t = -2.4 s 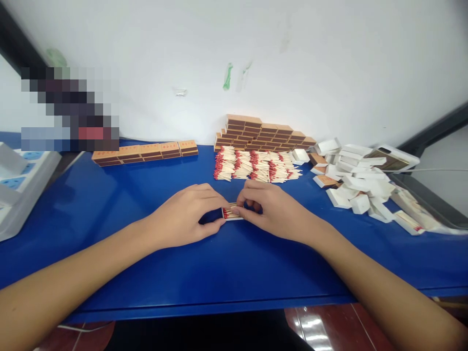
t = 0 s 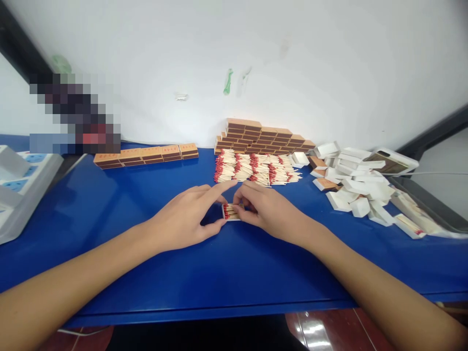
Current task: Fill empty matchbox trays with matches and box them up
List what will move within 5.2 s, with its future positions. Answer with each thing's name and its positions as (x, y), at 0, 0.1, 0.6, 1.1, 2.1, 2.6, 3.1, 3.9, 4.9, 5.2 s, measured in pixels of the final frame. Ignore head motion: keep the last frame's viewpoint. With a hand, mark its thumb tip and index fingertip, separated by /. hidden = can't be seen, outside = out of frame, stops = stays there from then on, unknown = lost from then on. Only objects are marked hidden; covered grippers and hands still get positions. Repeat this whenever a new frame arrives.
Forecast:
red-tipped match: hidden hidden hidden hidden (261, 185) (257, 191) (232, 211) hidden hidden hidden
left hand: (223, 219)/(238, 182) (223, 220)/(239, 183) (223, 219)/(239, 183) (221, 219)/(235, 190) (222, 219)/(235, 189) (221, 219)/(236, 188) (223, 218)/(236, 189) (223, 218)/(231, 216) (222, 219)/(234, 196) (222, 219)/(234, 195)
right hand: (236, 208)/(238, 209) (236, 208)/(237, 209) (242, 208)/(240, 211) (268, 185)/(268, 189) (265, 185)/(264, 189) (258, 189)/(264, 194) (235, 207)/(239, 210) (257, 184)/(261, 189) (261, 185)/(266, 191) (263, 186)/(266, 190)

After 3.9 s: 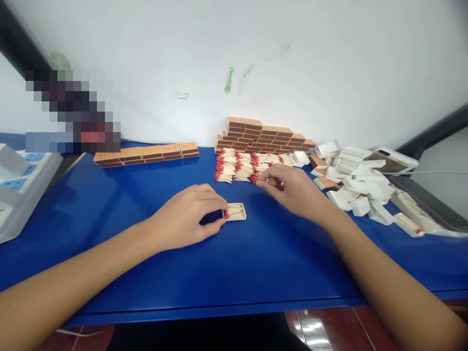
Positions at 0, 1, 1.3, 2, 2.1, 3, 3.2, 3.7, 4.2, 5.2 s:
red-tipped match: hidden (261, 186) (260, 185) (260, 186) (258, 188) (231, 211) (232, 212) hidden hidden hidden
left hand: (224, 217)/(231, 215) (223, 218)/(235, 195) (223, 218)/(235, 194) (222, 218)/(235, 192) (222, 218)/(235, 191) (222, 218)/(236, 188) (223, 218)/(237, 189) (223, 218)/(236, 188) (223, 218)/(233, 200) (224, 219)/(231, 214)
right hand: (258, 183)/(261, 188) (262, 184)/(267, 190) (263, 185)/(267, 189) (261, 185)/(264, 190) (260, 186)/(263, 191) (236, 211)/(240, 215) (237, 210)/(240, 213) (236, 209)/(233, 213) (238, 206)/(233, 210) (236, 210)/(234, 211)

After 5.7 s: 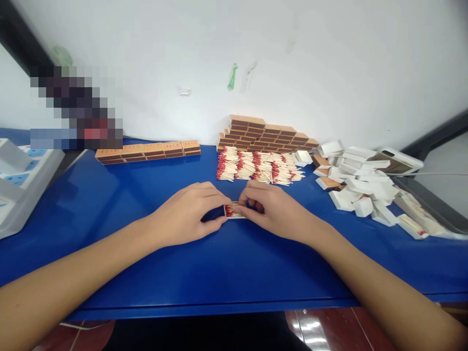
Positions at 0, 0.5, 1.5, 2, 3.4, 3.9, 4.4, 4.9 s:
white matchbox tray filled with matches: (235, 210) (235, 210) (235, 210) (235, 210) (231, 206) (215, 189) (213, 195) (219, 196)
orange matchbox sleeve: hidden hidden hidden hidden (311, 145) (263, 173) (239, 201) (242, 195)
left hand: (226, 217)/(233, 212) (225, 217)/(235, 200) (226, 216)/(235, 199) (225, 217)/(233, 210) (220, 214)/(230, 192) (207, 196)/(216, 173) (211, 205)/(212, 190) (215, 205)/(216, 194)
right hand: (236, 208)/(242, 210) (236, 210)/(242, 210) (237, 205)/(237, 206) (248, 189)/(250, 194) (307, 142)/(310, 151) (266, 175)/(274, 176) (242, 212)/(237, 193) (241, 208)/(245, 194)

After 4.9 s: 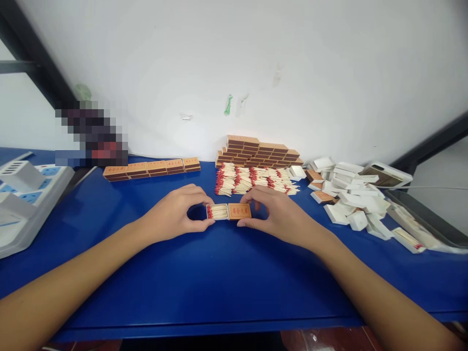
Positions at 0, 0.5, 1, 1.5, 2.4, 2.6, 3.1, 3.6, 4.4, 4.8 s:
orange matchbox sleeve: (240, 211) (236, 212) (223, 228) (224, 213) (204, 151) (209, 157) (205, 163) stops
left hand: (213, 220)/(215, 210) (218, 222)/(221, 207) (225, 258)/(227, 207) (217, 224)/(224, 202) (208, 157)/(202, 147) (212, 163)/(207, 152) (204, 169)/(204, 160) (205, 170)/(201, 157) (205, 197)/(209, 194) (212, 203)/(215, 200)
right hand: (239, 223)/(243, 209) (236, 224)/(238, 209) (227, 242)/(219, 217) (229, 227)/(226, 206) (242, 210)/(238, 208) (241, 209)/(238, 208) (241, 210)/(238, 210) (242, 211)/(238, 212) (294, 170)/(297, 177) (293, 168)/(295, 175)

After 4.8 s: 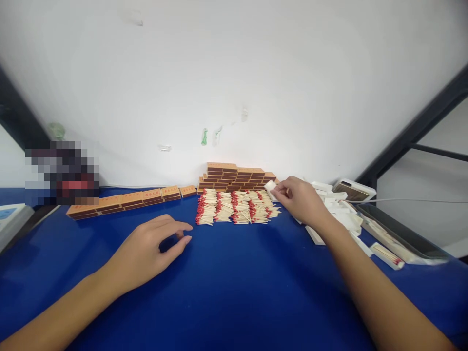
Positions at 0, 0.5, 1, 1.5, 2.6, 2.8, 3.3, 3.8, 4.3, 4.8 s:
white matchbox tray: (271, 188) (211, 260) (208, 260) (208, 253) (208, 255) (208, 255) (213, 250) (215, 254) (212, 256) (211, 255)
red-tipped match: hidden hidden hidden (261, 224) (264, 229) (263, 228) (233, 241) (215, 260) (212, 263) (212, 263)
left hand: (188, 238)/(193, 233) (203, 269)/(204, 249) (202, 267)/(208, 251) (202, 264)/(205, 248) (202, 263)/(204, 248) (202, 264)/(204, 248) (206, 259)/(208, 246) (209, 262)/(211, 251) (207, 265)/(208, 251) (205, 265)/(206, 249)
right hand: (271, 192)/(274, 198) (233, 241)/(235, 243) (261, 222)/(262, 226) (263, 225)/(263, 228) (267, 228)/(266, 230) (268, 228)/(267, 231) (236, 240)/(238, 244) (225, 256)/(225, 260) (267, 222)/(265, 223) (269, 223)/(271, 227)

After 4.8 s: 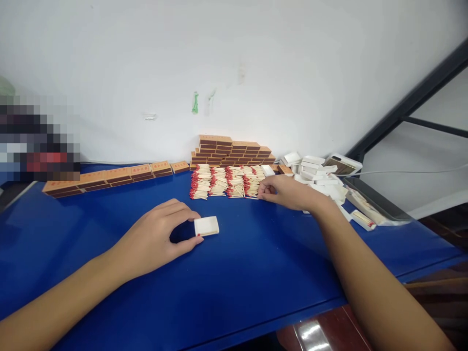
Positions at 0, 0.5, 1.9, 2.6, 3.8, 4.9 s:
red-tipped match: hidden (254, 197) (213, 231) hidden hidden hidden
right hand: (262, 196)/(263, 200) (259, 197)/(259, 201) (220, 229)/(222, 232) (254, 200)/(255, 200) (262, 205)/(263, 207) (246, 203)/(250, 207)

